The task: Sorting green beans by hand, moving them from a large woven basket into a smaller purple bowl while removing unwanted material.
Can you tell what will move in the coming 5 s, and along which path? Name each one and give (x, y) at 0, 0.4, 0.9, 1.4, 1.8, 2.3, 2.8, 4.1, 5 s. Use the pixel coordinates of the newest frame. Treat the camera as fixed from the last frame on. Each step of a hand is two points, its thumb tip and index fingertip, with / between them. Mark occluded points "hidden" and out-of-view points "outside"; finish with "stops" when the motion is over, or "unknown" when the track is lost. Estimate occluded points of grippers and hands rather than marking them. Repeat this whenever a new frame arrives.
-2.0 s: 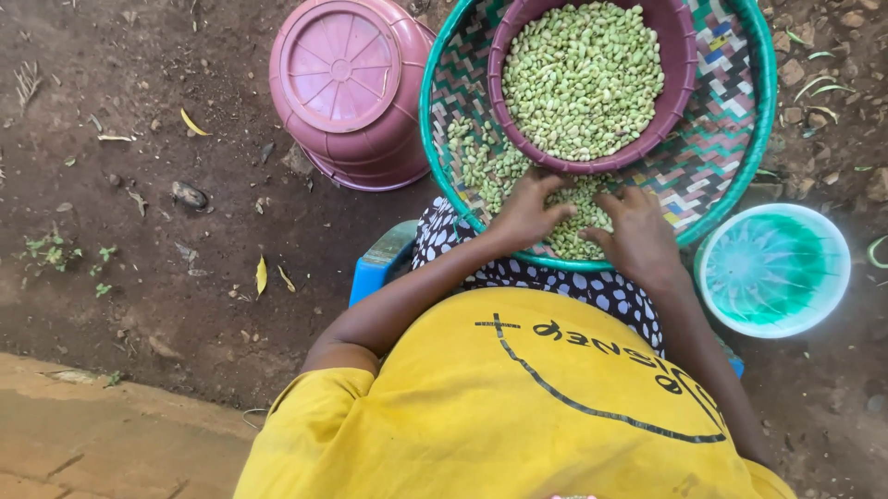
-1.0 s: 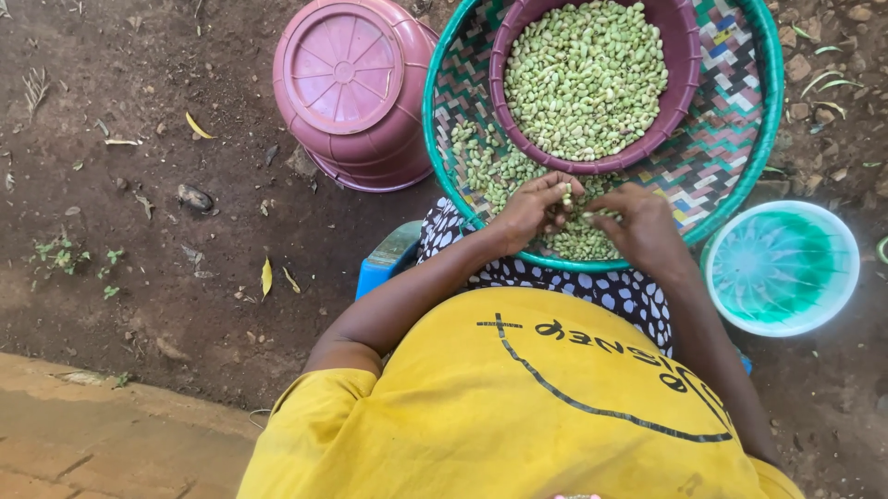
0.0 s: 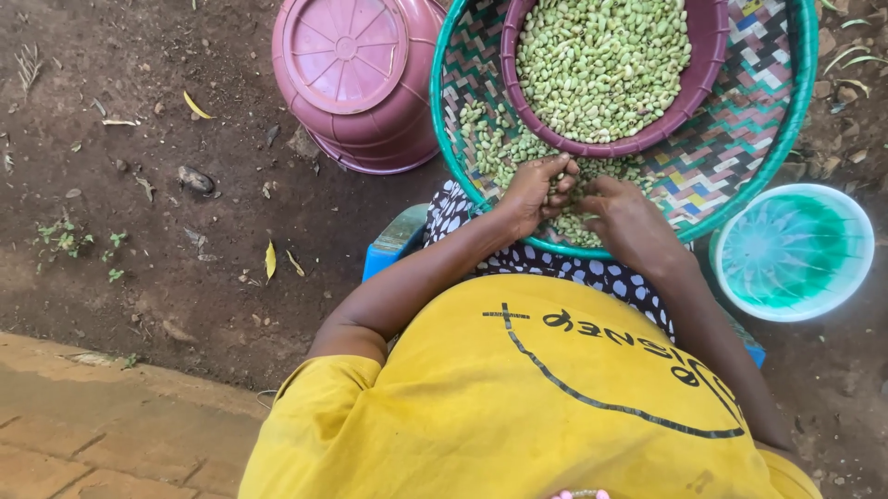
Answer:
woven basket with green rim: (623, 94) (623, 94) (623, 94) (623, 94) (623, 94) (623, 94) (623, 94) (624, 96) (608, 212)
small purple bowl of beans: (613, 55) (613, 55) (613, 55) (613, 55) (613, 55) (613, 55) (613, 55) (613, 55) (603, 150)
left hand: (563, 156)/(574, 169) (576, 158)/(587, 174) (570, 154)/(581, 172) (571, 160)/(583, 163) (585, 148)/(590, 177) (563, 147)/(570, 167) (580, 154)/(593, 182) (644, 53)/(637, 47) (581, 228)/(593, 167)
right hand: (579, 227)/(575, 214) (598, 198)/(596, 194) (627, 203)/(636, 189) (591, 212)/(591, 207) (572, 202)/(563, 196) (565, 236)/(568, 210) (592, 199)/(583, 190) (588, 223)/(602, 225) (570, 335)/(594, 328)

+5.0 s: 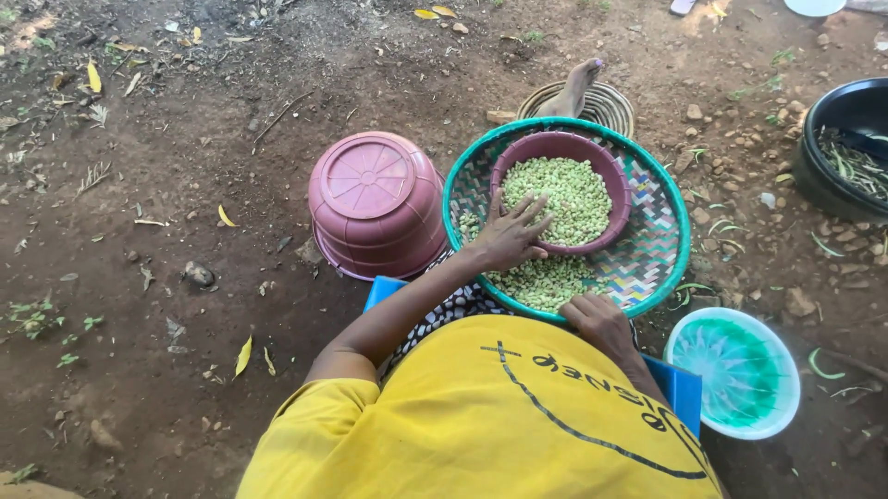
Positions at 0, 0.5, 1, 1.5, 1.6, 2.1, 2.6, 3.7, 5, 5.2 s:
woven basket with green rim: (566, 222) (566, 237) (567, 244) (564, 247) (563, 246) (551, 241) stops
small purple bowl of beans: (559, 193) (558, 217) (558, 217) (558, 217) (558, 217) (546, 215) (561, 193) (549, 203) stops
left hand: (551, 257)/(555, 215) (466, 233)/(450, 193) (465, 243)/(451, 206) (544, 284)/(543, 277) (544, 296)/(551, 280) (541, 294)/(551, 284) (538, 307)/(561, 282) (536, 291)/(541, 276) (542, 279)/(542, 281) (535, 282)/(534, 285)
right hand: (549, 321)/(567, 319) (558, 334)/(566, 332) (562, 326)/(588, 347) (566, 318)/(588, 336) (567, 317)/(588, 335) (551, 282)/(599, 225) (596, 243)/(592, 235) (547, 299)/(540, 277) (563, 286)/(557, 277) (567, 298)/(563, 291)

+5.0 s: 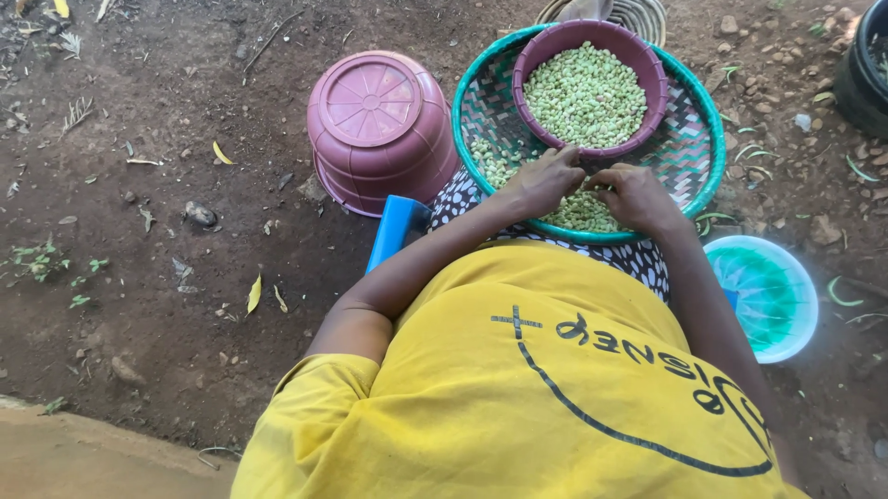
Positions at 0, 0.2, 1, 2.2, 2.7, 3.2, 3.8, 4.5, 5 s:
left hand: (571, 189)/(571, 190) (562, 195)/(560, 199) (560, 208)/(567, 204) (576, 162)/(578, 175) (560, 224)/(556, 204) (561, 222)/(559, 208) (572, 194)/(571, 193) (577, 161)/(585, 191) (583, 184)/(586, 204)
right hand: (595, 195)/(587, 186) (597, 209)/(593, 202) (571, 221)/(571, 206) (560, 223)/(559, 204) (588, 203)/(587, 194) (562, 228)/(562, 209) (579, 202)/(575, 190) (585, 183)/(587, 169) (593, 198)/(584, 185)

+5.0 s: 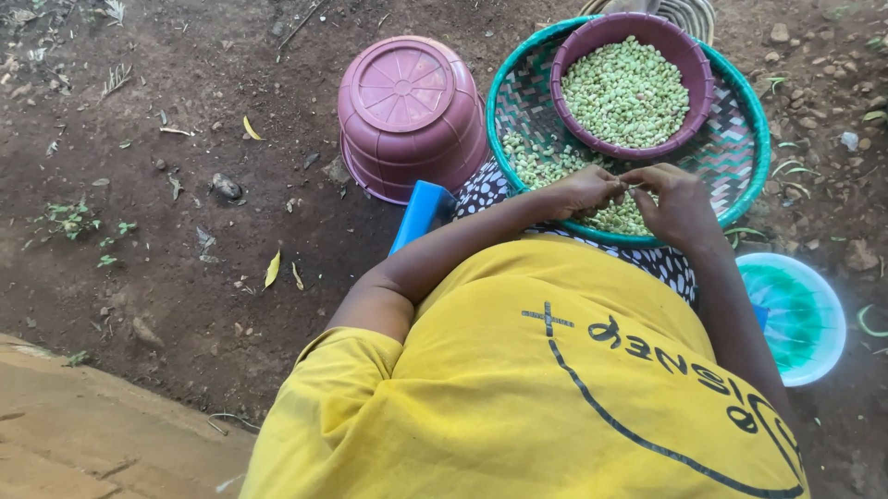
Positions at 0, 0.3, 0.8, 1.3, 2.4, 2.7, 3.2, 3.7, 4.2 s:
left hand: (621, 178)/(622, 198) (612, 151)/(617, 171) (608, 145)/(607, 166) (624, 159)/(621, 190) (595, 197)/(598, 192) (623, 166)/(598, 194) (605, 194)/(602, 189) (600, 196)/(598, 193) (583, 177)/(599, 170)
right hand: (632, 192)/(623, 178) (609, 222)/(610, 199) (614, 217)/(610, 210) (640, 171)/(640, 159) (619, 209)/(613, 198) (630, 180)/(622, 170) (607, 198)/(608, 188) (601, 199)/(601, 191) (635, 193)/(629, 188)

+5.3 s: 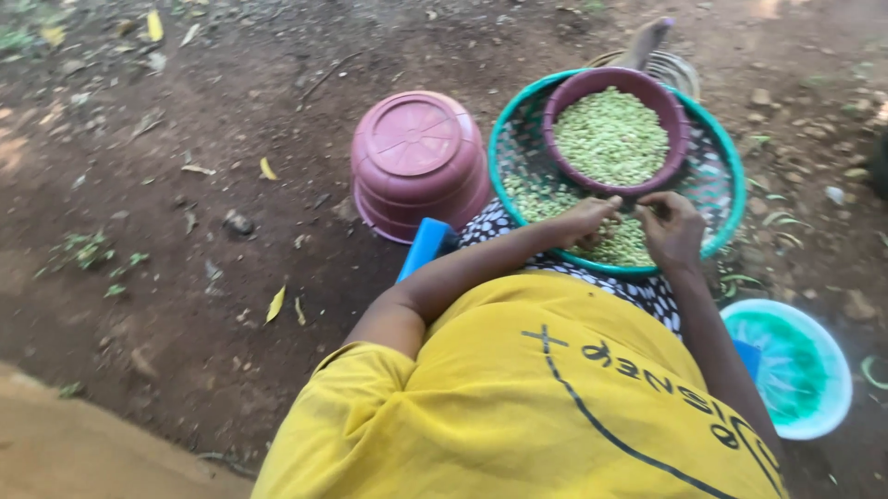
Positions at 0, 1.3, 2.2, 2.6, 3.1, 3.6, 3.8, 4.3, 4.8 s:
left hand: (621, 195)/(621, 214) (613, 175)/(615, 212) (612, 190)/(623, 191) (615, 185)/(615, 212) (660, 90)/(668, 108) (605, 206)/(616, 196) (605, 243)/(606, 212) (607, 228)/(606, 224) (609, 186)/(622, 202)
right hand: (639, 209)/(641, 200) (613, 210)/(609, 197) (618, 235)/(615, 222) (614, 202)/(614, 192) (605, 232)/(608, 229) (611, 236)/(618, 218) (603, 240)/(613, 206) (609, 235)/(608, 224) (610, 207)/(608, 194)

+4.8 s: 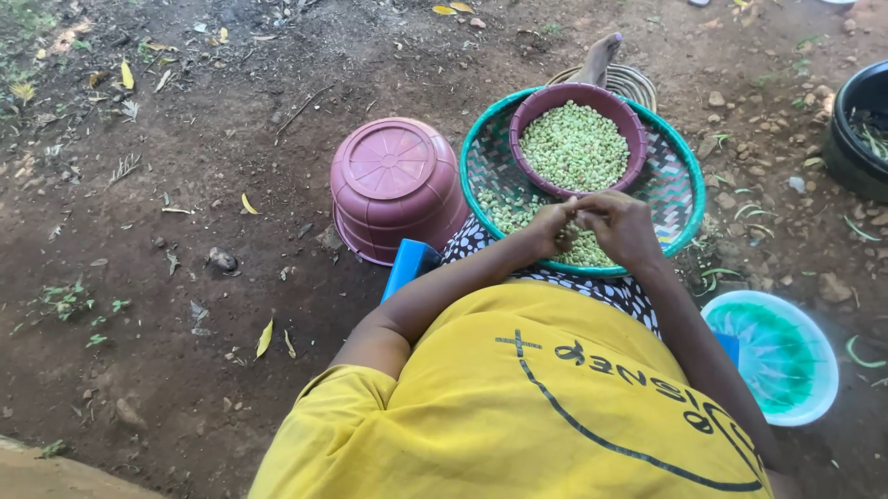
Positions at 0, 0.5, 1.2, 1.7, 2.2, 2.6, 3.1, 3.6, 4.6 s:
left hand: (575, 196)/(588, 210) (555, 181)/(568, 199) (580, 194)/(584, 215) (570, 186)/(577, 203) (572, 188)/(592, 217) (578, 198)/(590, 202) (569, 185)/(583, 191) (567, 188)/(582, 203) (570, 180)/(579, 203)
right hand: (576, 216)/(572, 204) (576, 260)/(570, 244) (585, 205)/(583, 198) (573, 255)/(570, 244) (595, 218)/(588, 212) (601, 231)/(601, 217) (579, 258)/(571, 251) (594, 256)/(593, 246) (574, 215)/(567, 206)

